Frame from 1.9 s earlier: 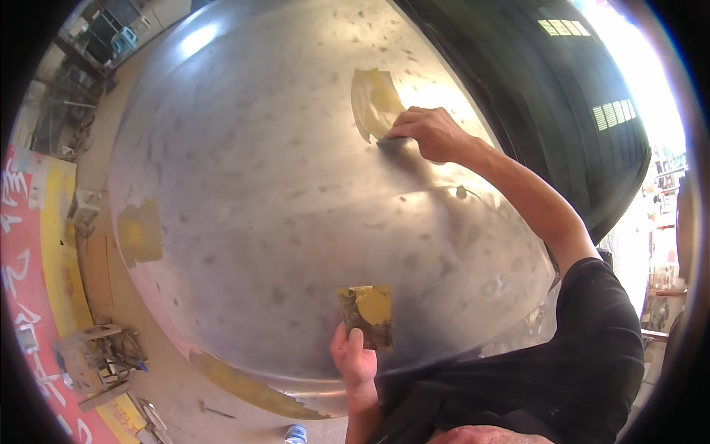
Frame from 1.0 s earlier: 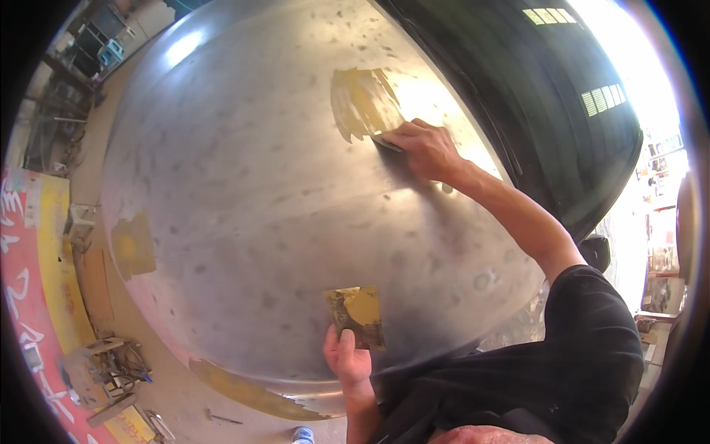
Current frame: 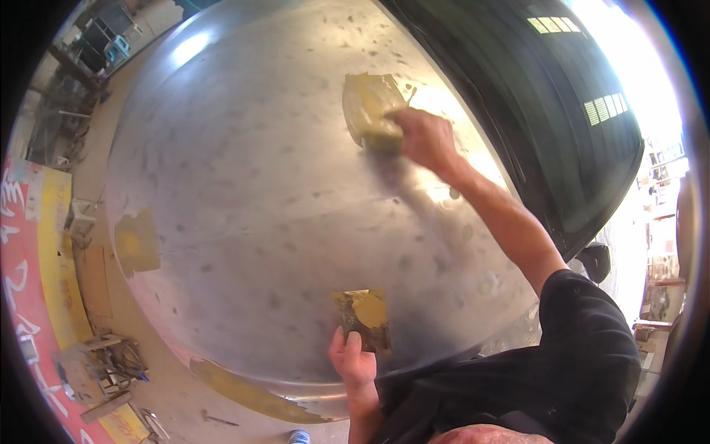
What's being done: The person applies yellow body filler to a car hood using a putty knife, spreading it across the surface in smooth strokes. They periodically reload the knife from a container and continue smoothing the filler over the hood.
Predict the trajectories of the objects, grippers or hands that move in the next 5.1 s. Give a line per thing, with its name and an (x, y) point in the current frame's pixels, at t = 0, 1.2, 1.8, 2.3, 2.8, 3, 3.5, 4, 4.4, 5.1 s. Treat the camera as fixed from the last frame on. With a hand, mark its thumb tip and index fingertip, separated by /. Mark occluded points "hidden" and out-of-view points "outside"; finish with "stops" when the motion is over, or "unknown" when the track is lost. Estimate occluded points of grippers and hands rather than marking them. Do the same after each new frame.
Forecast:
dark gray flat putty spreader: (384, 135) (386, 95) (362, 135) (369, 145) (405, 130) (419, 156) (410, 163) (421, 136) (432, 119) (447, 231)
rectangular metal plate with yellow filler: (363, 320) (365, 321) (363, 323) (361, 322) (360, 321) (358, 323) (356, 321) (352, 318) (353, 316) (396, 284)
left hand: (353, 334)/(353, 313) (355, 336)/(355, 313) (353, 337)/(353, 314) (352, 337)/(350, 313) (348, 337)/(347, 313) (348, 337)/(347, 314) (345, 334)/(343, 308) (342, 333)/(341, 308) (345, 330)/(346, 312) (384, 299)/(385, 274)
right hand: (404, 128)/(387, 116) (398, 100)/(380, 89) (385, 129)/(363, 122) (396, 144)/(371, 138) (429, 142)/(408, 128) (439, 158)/(420, 148) (428, 169)/(407, 158) (435, 152)/(421, 132) (447, 127)/(431, 115) (447, 264)/(422, 269)

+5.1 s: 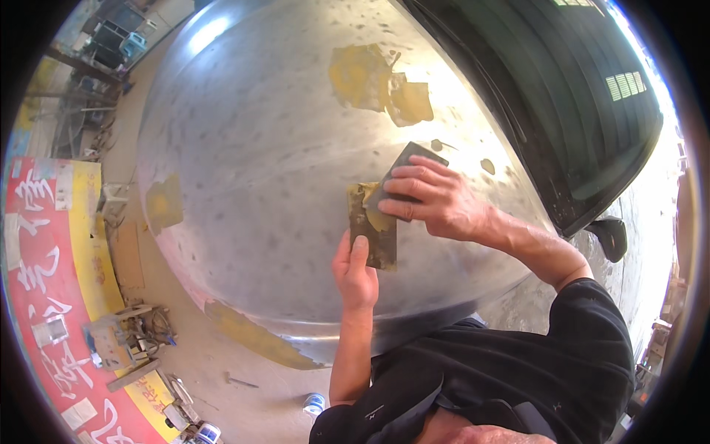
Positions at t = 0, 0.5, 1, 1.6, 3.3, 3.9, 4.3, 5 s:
dark gray flat putty spreader: (413, 174) (427, 92) (406, 117) (396, 91) (424, 145) (440, 147) (426, 175) (424, 155)
rectangular metal plate with yellow filler: (373, 225) (346, 240) (350, 240) (351, 243) (343, 239) stops
left hand: (360, 237)/(364, 217) (334, 253)/(337, 235) (339, 253)/(341, 235) (339, 256)/(341, 237) (333, 250)/(337, 229) stops
right hand: (418, 207)/(387, 207) (446, 96)/(425, 84) (423, 131)/(404, 115) (409, 98)/(396, 91) (442, 157)/(424, 140) (455, 154)/(439, 137) (452, 177)/(432, 162) (440, 162)/(426, 144)

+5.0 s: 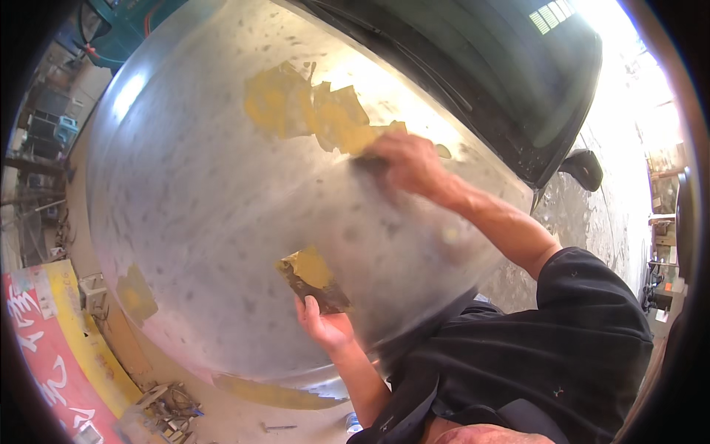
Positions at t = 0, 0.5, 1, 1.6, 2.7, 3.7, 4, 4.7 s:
dark gray flat putty spreader: (372, 161) (400, 156) (414, 140) (391, 138) (438, 162) (431, 155) (423, 129) (416, 155)
right hand: (391, 163)/(370, 149) (420, 166)/(402, 150) (431, 151)/(414, 134) (409, 155)/(390, 137) (455, 167)/(444, 150) (449, 157)/(436, 140) (429, 146)/(420, 128) (434, 164)/(417, 148)

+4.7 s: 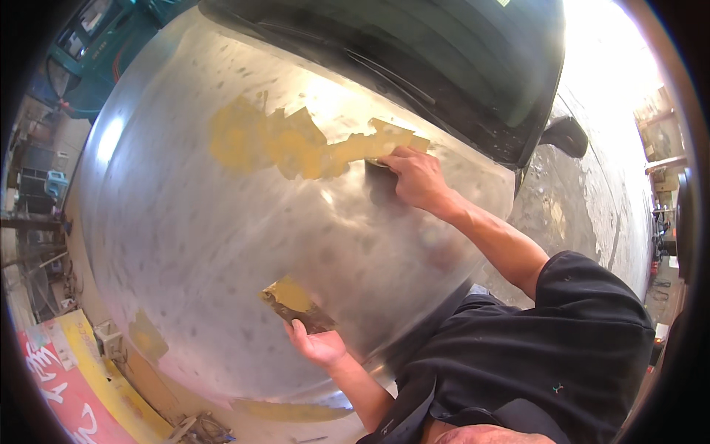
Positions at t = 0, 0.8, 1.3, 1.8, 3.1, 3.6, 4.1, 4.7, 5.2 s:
dark gray flat putty spreader: (383, 163) (439, 157) (443, 160) (407, 166) (363, 235) (336, 172) (408, 165) (362, 160) (408, 180)
right hand: (402, 168)/(382, 155) (454, 158)/(442, 144) (458, 167)/(443, 152) (424, 177)/(411, 162) (383, 249)/(363, 232) (353, 183)/(327, 187) (423, 180)/(399, 182) (381, 176)/(354, 179) (422, 189)/(397, 185)

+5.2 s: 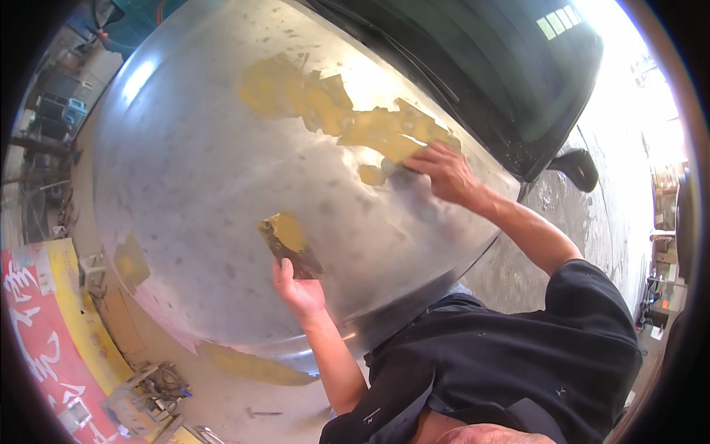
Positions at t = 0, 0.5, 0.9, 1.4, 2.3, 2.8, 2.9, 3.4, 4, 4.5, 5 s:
dark gray flat putty spreader: (419, 161) (361, 118) (421, 138) (433, 149) (379, 164) (373, 153) (383, 161) (396, 187) (383, 220) (352, 132) (394, 161)
rectangular metal plate with yellow filler: (291, 245) (292, 247) (290, 245) (291, 242) (292, 244) (294, 244) (294, 243) (310, 240) (345, 246) (321, 255) (322, 255)
left hand: (283, 260)/(282, 235) (285, 263)/(282, 239) (283, 260)/(281, 238) (284, 258)/(282, 236) (285, 260)/(284, 237) (286, 259)/(286, 236) (286, 259)/(286, 235) (302, 254)/(301, 236) (332, 258)/(332, 238) (313, 269)/(314, 252) (314, 269)/(312, 250)
right hand: (430, 172)/(408, 162) (375, 126)/(350, 131) (434, 152)/(413, 147) (445, 151)/(436, 139) (395, 178)/(375, 163) (382, 169)/(358, 159) (391, 179)/(369, 168) (415, 193)/(387, 186) (401, 237)/(371, 240) (366, 142)/(340, 142) (407, 175)/(382, 173)

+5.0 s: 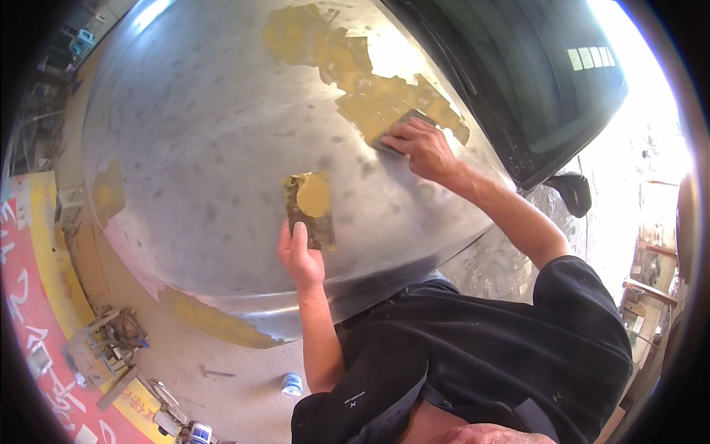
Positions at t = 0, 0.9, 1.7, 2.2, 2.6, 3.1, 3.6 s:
dark gray flat putty spreader: (402, 132) (378, 101) (378, 119) (388, 156) (369, 125) (400, 176) (425, 176)
right hand: (411, 150)/(387, 141) (392, 112)/(364, 107) (394, 129)/(369, 117) (393, 174)/(369, 162) (385, 135)/(359, 123) (400, 197)/(379, 184) (427, 194)/(410, 176)

